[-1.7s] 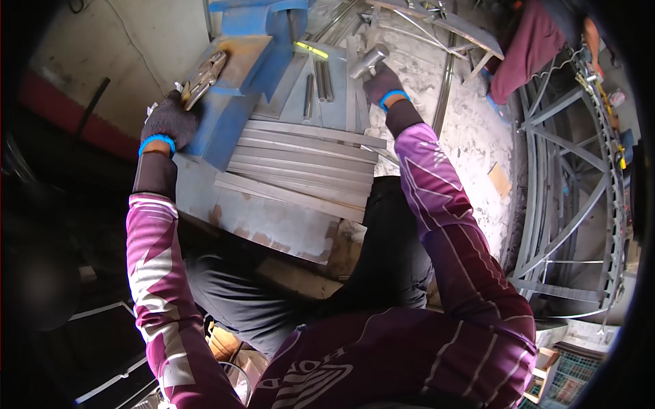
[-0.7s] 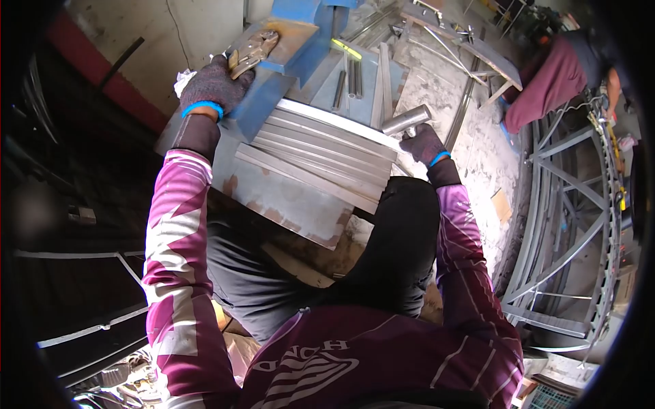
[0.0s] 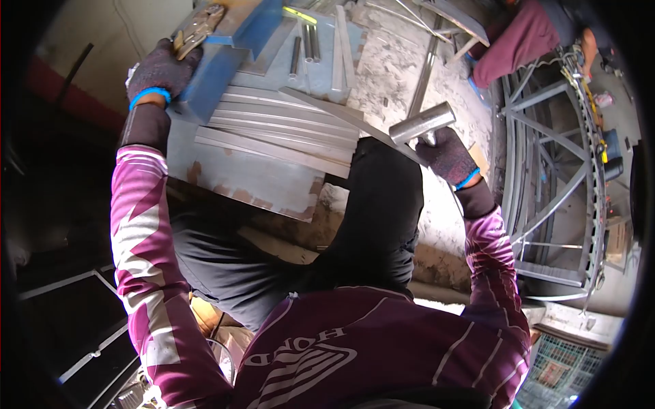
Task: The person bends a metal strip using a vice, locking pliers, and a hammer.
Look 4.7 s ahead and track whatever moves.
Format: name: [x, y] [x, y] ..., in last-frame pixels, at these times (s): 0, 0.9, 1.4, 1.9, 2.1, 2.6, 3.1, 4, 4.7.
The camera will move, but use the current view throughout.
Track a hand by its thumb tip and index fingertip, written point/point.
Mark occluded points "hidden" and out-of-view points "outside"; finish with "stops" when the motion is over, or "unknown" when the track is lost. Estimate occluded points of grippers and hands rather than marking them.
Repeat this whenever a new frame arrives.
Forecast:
locking pliers: [199, 30] [193, 29] [172, 21] [195, 28] [194, 29] [196, 31] [201, 32] stops
steel hammer: [422, 124] [454, 115] outside outside [272, 3] outside outside [381, 61] [377, 63]
flat metal strip: [353, 122] [354, 120] outside [218, 12] [214, 9] [214, 10] [213, 7] stops
left hand: [197, 49]/[171, 48] [192, 50]/[166, 52] [173, 48]/[153, 53] [190, 54]/[172, 52] [191, 52]/[171, 52] [192, 55]/[173, 55] [183, 62]/[176, 54] [181, 64]/[181, 55] [183, 62]/[181, 50]
right hand: [418, 147]/[418, 140] [438, 153]/[439, 135] [359, 26]/[365, 17] [253, 20]/[255, 20] [256, 25]/[257, 26] [253, 25]/[252, 21] [243, 24]/[256, 25] [375, 62]/[364, 80] [369, 68]/[361, 83]

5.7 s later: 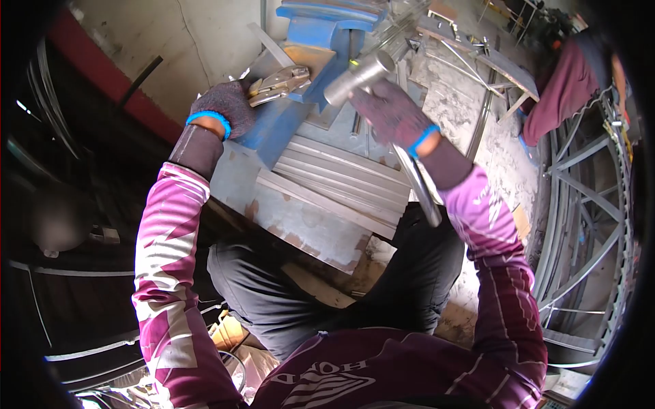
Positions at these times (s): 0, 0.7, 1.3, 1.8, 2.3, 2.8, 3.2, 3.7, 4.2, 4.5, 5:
steel hammer: [359, 79] [325, 37] [328, 54] [331, 60] [336, 71] [366, 85] [389, 99] [395, 100] [383, 89] [285, 18] [325, 38]
flat metal strip: [278, 53] [272, 53] [273, 53] [275, 52] [284, 66] [288, 69] [290, 72] [289, 70] [291, 71] [288, 69] [282, 66]
left hand: [244, 106]/[248, 90] [242, 109]/[243, 97] [252, 109]/[248, 103] [256, 105]/[248, 99] [253, 111]/[242, 110] [252, 111]/[242, 107] [250, 109]/[243, 105] stops
right hand: [358, 108]/[351, 101] [319, 63]/[324, 47] [310, 75]/[318, 69] [307, 77]/[315, 73] [310, 90]/[318, 90] [347, 104]/[347, 109] [370, 115]/[369, 122] [379, 116]/[377, 123] [372, 98]/[376, 116] [305, 42]/[298, 31] [311, 59]/[321, 52]

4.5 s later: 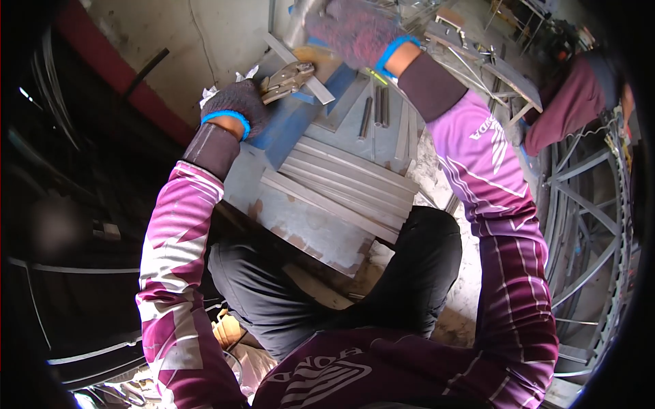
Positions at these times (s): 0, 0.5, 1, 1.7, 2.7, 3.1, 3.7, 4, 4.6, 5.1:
locking pliers: [287, 81] [286, 82] [282, 84] [274, 80] [278, 80] [279, 80] [281, 78] [284, 77] [283, 79] [273, 73]
steel hammer: [304, 18] [340, 41] [352, 82] [403, 106] [414, 106] [412, 106] [405, 88] [306, 30] [355, 56] [370, 117]
flat metal strip: [300, 70] [294, 66] [302, 73] [316, 87] [315, 88] [316, 89] [317, 88] [318, 85] [316, 84] [318, 102]
right hand: [323, 45]/[316, 33] [325, 62]/[335, 54] [333, 102]/[333, 105] [382, 117]/[378, 119] [394, 116]/[392, 117] [394, 116]/[389, 119] [391, 96]/[389, 104] [310, 41]/[324, 36] [342, 78]/[349, 67] [347, 143]/[347, 143]

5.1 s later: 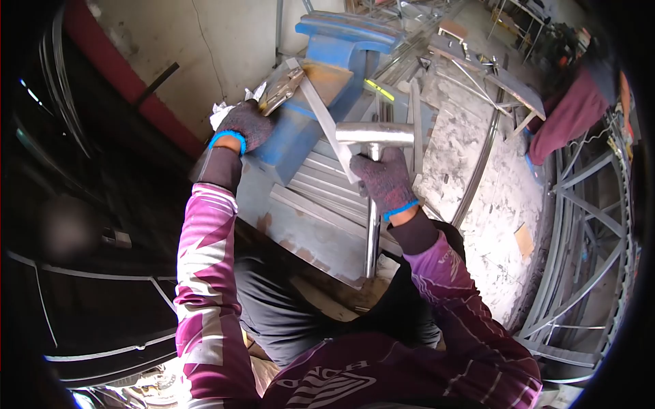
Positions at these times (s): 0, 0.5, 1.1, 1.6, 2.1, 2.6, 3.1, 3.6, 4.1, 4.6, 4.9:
steel hammer: [375, 134] [380, 158] [376, 159] [374, 159] [348, 74] [325, 50] [360, 150] [370, 176] [367, 181] stops
flat metal strip: [325, 120] [331, 134] [330, 137] [330, 139] [333, 143] [339, 146] [322, 139] [332, 153] [332, 158] stops
right hand: [353, 159]/[354, 159] [360, 183]/[358, 181] [363, 186]/[364, 166] [360, 186]/[358, 173] [349, 97]/[344, 86] [326, 69]/[332, 62] [330, 177]/[335, 162] [350, 205]/[350, 186] [352, 212]/[348, 186] [352, 214]/[351, 182] [352, 213]/[350, 180]

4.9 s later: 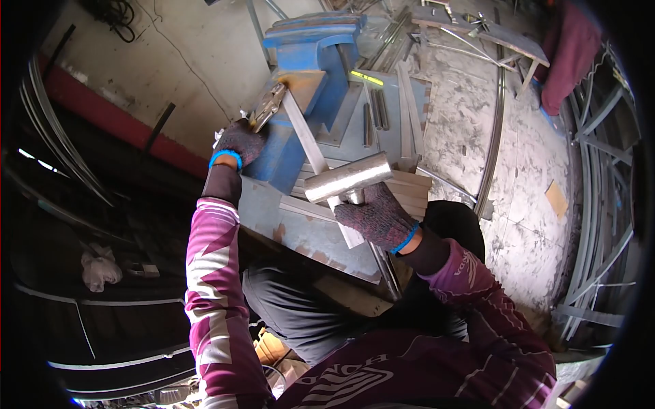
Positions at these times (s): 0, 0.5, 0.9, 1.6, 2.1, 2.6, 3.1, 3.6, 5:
steel hammer: [347, 178] [347, 178] [310, 85] [305, 76] [329, 142] [401, 99] [411, 85] [403, 90] [399, 183]
flat metal strip: [319, 164] [317, 163] [315, 169] [304, 170] [298, 178] [331, 166] [382, 111] [373, 131] [373, 131]
right hand: [339, 212]/[335, 180] [338, 212]/[333, 182] [312, 105]/[327, 96] [308, 93]/[319, 83] [300, 168]/[305, 158] [386, 123]/[391, 122] [408, 103]/[413, 101] [407, 102]/[412, 93] [414, 186]/[407, 164]

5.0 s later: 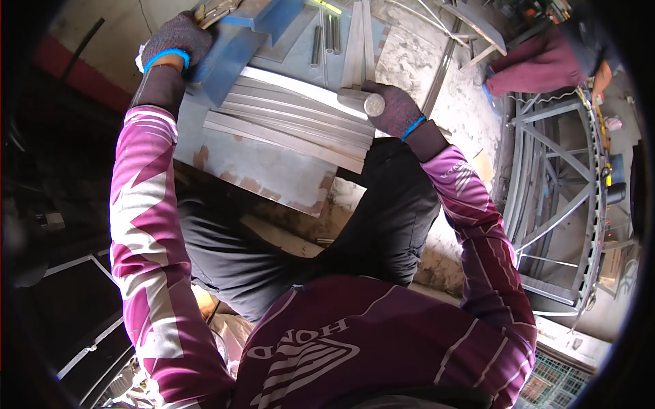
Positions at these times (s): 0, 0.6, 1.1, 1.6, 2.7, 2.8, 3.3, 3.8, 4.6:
locking pliers: [215, 10] [222, 2] [220, 9] [215, 11] [110, 92] [110, 94] [121, 68] outside [215, 13]
steel hammer: [361, 101] [352, 68] [305, 49] [295, 48] stops
flat metal strip: [305, 90] [307, 95] [307, 95] [301, 92] [254, 6] outside stops
left hand: [205, 29]/[192, 22] [202, 28]/[190, 20] [204, 28]/[190, 20] [201, 31]/[190, 23] [150, 105]/[140, 99] [150, 106]/[140, 99] [153, 91]/[142, 78] outside [197, 40]/[190, 35]
right hand: [366, 112]/[361, 89] [355, 76]/[361, 60] [316, 55]/[321, 39] [346, 122]/[349, 104] [321, 41]/[311, 22] [282, 18]/[274, 4] [276, 23]/[268, 12] [255, 15]/[259, 7] [258, 12]/[259, 3]

